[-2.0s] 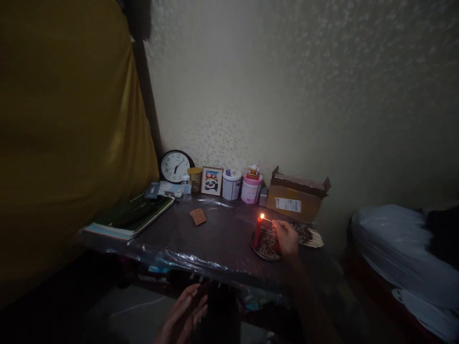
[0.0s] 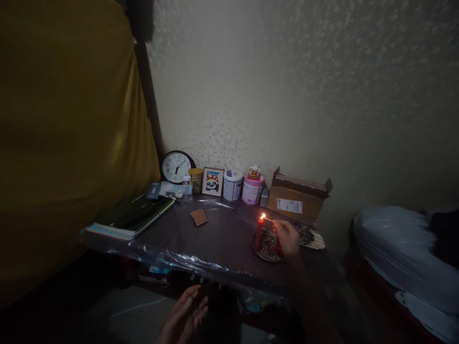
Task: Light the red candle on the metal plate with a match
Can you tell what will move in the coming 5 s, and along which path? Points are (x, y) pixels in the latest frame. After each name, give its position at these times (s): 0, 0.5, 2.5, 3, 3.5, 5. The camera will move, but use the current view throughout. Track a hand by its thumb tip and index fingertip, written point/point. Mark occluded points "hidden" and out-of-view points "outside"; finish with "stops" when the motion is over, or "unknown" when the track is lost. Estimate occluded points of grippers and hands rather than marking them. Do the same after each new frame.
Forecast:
wooden matchstick: (269, 220) hidden (319, 244) hidden hidden hidden
small brown matchbox: (200, 297) (198, 294) hidden hidden (211, 295) (222, 301)
right hand: (274, 220)/(274, 224) (278, 225)/(273, 235) (326, 244)/(323, 246) (325, 238)/(322, 240) (281, 260)/(277, 262) (228, 310)/(224, 292)

